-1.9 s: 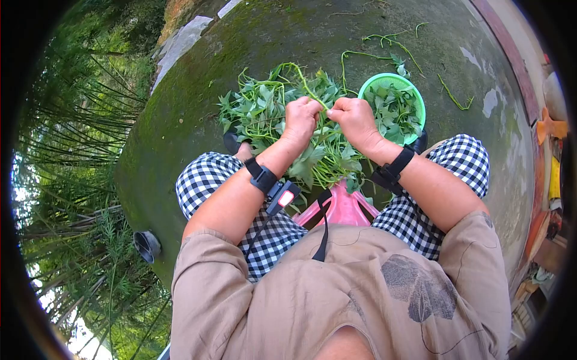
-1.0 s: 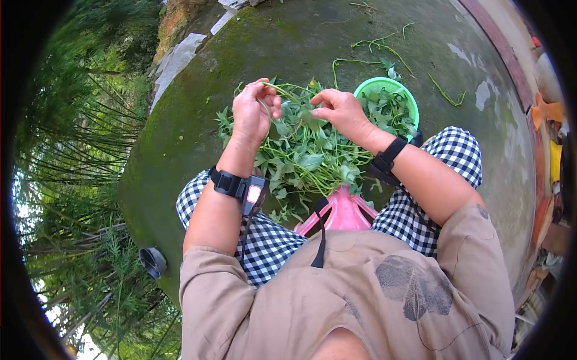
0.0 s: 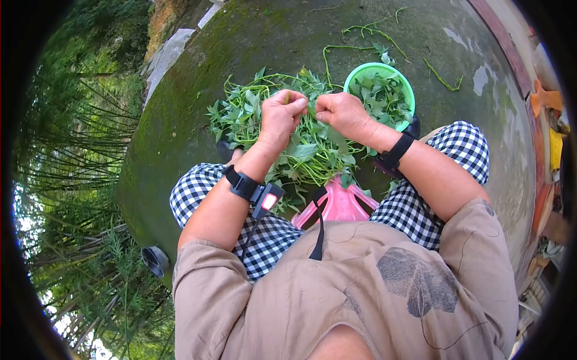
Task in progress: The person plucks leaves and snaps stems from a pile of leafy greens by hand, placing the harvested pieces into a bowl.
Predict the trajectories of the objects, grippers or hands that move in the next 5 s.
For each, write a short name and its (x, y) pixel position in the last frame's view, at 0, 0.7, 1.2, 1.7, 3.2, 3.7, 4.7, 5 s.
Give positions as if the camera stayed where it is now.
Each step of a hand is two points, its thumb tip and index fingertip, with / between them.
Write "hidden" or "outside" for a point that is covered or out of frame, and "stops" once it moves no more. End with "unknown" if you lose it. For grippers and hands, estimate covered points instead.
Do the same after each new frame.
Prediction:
green leaf stalk: (310, 105) (315, 108) (328, 120) (305, 105) (324, 95) (317, 103) (325, 122) (318, 116)
left hand: (305, 98)/(305, 100) (315, 116)/(317, 105) (326, 128)/(323, 126) (300, 100)/(302, 102) (296, 97)/(301, 90) (303, 103)/(306, 97) (323, 129)/(323, 131) (318, 124)/(316, 127)
right hand: (318, 116)/(322, 113) (336, 123)/(338, 120) (333, 109)/(334, 108) (344, 100)/(349, 99) (337, 102)/(341, 107) (332, 110)/(335, 113) (333, 123)/(331, 119) (327, 124)/(325, 117)

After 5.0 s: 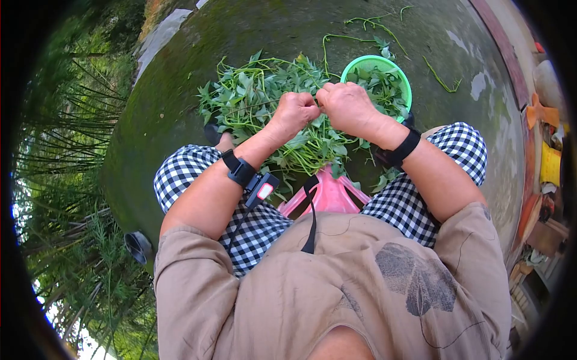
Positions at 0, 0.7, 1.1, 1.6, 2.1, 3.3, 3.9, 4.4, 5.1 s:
green leaf stalk: (317, 102) (271, 84) (318, 100) (317, 105) (319, 105) (314, 108) hidden hidden hidden
long green vine stem: hidden hidden hidden hidden hidden hidden (386, 172) (376, 165) (333, 82)
left hand: (316, 110)/(315, 113) (262, 68)/(266, 69) (315, 98)/(316, 99) (316, 97)/(316, 101) (317, 105)/(316, 109) (310, 96)/(315, 98) (188, 103)/(179, 94) (209, 86)/(211, 81) (242, 89)/(246, 90)
right hand: (327, 110)/(325, 103) (333, 110)/(334, 106) (331, 103)/(333, 98) (324, 105)/(325, 100) (329, 94)/(330, 94) (324, 110)/(324, 116) (390, 105)/(392, 113) (358, 140)/(363, 136) (361, 80)/(348, 91)

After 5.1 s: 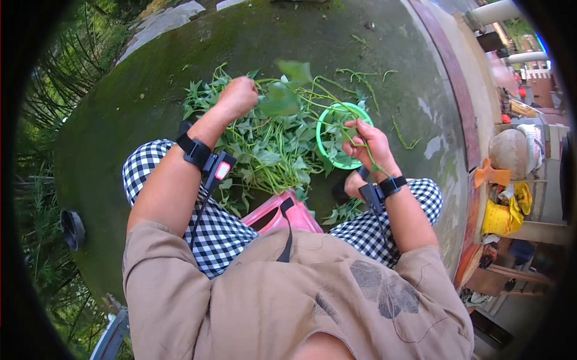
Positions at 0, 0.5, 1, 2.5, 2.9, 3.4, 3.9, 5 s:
long green vine stem: (347, 112) (340, 144) (340, 145) (403, 71) (372, 58) (366, 47) (358, 65) (370, 60)
left hand: (253, 94)/(253, 96) (326, 143)/(344, 120) (313, 138)/(335, 124) (299, 66)/(296, 72) (287, 64)/(288, 72) (295, 67)/(295, 67) (309, 78)/(311, 82) (305, 79)/(303, 79)
right hand: (360, 119)/(347, 125) (343, 139)/(328, 141) (349, 133)/(338, 133) (389, 72)/(378, 78) (410, 64)/(404, 63) (354, 65)/(344, 64) (350, 72)/(349, 73) (327, 72)/(321, 79)

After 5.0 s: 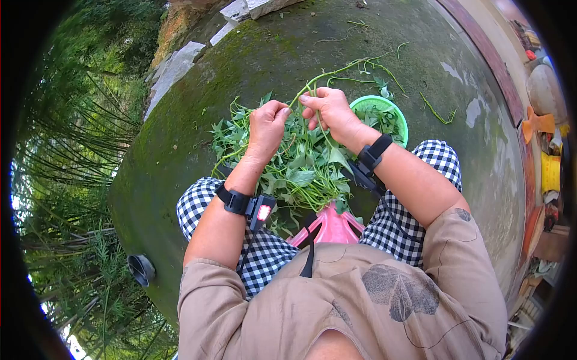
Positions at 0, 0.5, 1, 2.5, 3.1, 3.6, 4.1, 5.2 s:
long green vine stem: (320, 76) (310, 80) (309, 81) (360, 8) (407, 67) stops
leafy branching vine: hidden hidden hidden hidden hidden hidden (274, 159) (226, 121)
left hand: (286, 108)/(286, 108) (276, 106)/(280, 108) (276, 111)/(277, 113) outside (284, 142)/(282, 124) (235, 125)/(232, 121) (229, 123)/(226, 123) (189, 115)/(191, 113)
right hand: (303, 94)/(303, 102) (338, 87)/(337, 96) (301, 92)/(301, 97) (433, 216)/(429, 221) (456, 207)/(452, 207) (314, 149)/(311, 150) (283, 174)/(275, 165) (238, 127)/(242, 131)

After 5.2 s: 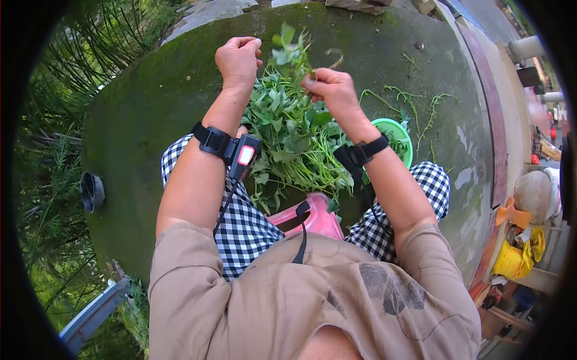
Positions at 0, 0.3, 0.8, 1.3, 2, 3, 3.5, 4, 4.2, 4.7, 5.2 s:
leafy branching vine: (298, 67) (353, 41) (355, 90) (379, 81) (339, 77) (364, 65) (379, 89) (372, 97) (366, 106) (355, 118) (354, 124)
green leaf stalk: hidden hidden hidden hidden hidden hidden hidden hidden (352, 86) (356, 102) (356, 103)
left hand: (257, 40)/(258, 41) (297, 79)/(299, 75) (306, 98)/(305, 97) (339, 137)/(336, 116) (354, 117)/(346, 111) (353, 74)/(359, 38) (376, 114)/(391, 97) (275, 41)/(273, 33) (334, 77)/(337, 74) (351, 102)/(350, 104) (352, 104)/(347, 103)
right hand: (305, 80)/(306, 87) (403, 37)/(381, 32) (382, 102)/(371, 94) (409, 83)/(399, 76) (352, 90)/(350, 92) (395, 79)/(388, 81) (375, 95)/(368, 95) (393, 89)/(389, 93) (380, 96)/(377, 100) (366, 102)/(362, 108) (364, 106)/(359, 113)

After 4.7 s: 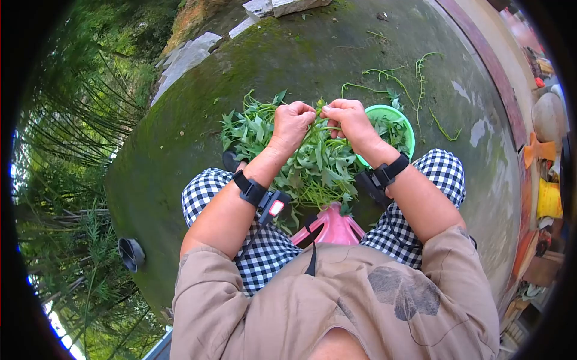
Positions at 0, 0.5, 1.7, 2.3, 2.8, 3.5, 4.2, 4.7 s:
leafy branching vine: (320, 128) (320, 135) (313, 146) (317, 159) (334, 186) stops
green leaf stalk: (316, 112) (316, 113) (287, 102) (277, 91) (309, 100) (328, 121) (275, 95) (337, 132)
left hand: (314, 113)/(314, 114) (314, 115)/(310, 115) (256, 80)/(261, 80) (248, 75)/(256, 74) (297, 87)/(301, 85) (327, 122)/(324, 119) (267, 82)/(274, 77) (337, 133)/(337, 131)
right hand: (324, 108)/(323, 116) (323, 113)/(322, 121) (323, 122)/(322, 128) (320, 117)/(322, 113) (317, 117)/(319, 116) (331, 125)/(336, 120) (343, 137)/(346, 134) (343, 138)/(344, 134)

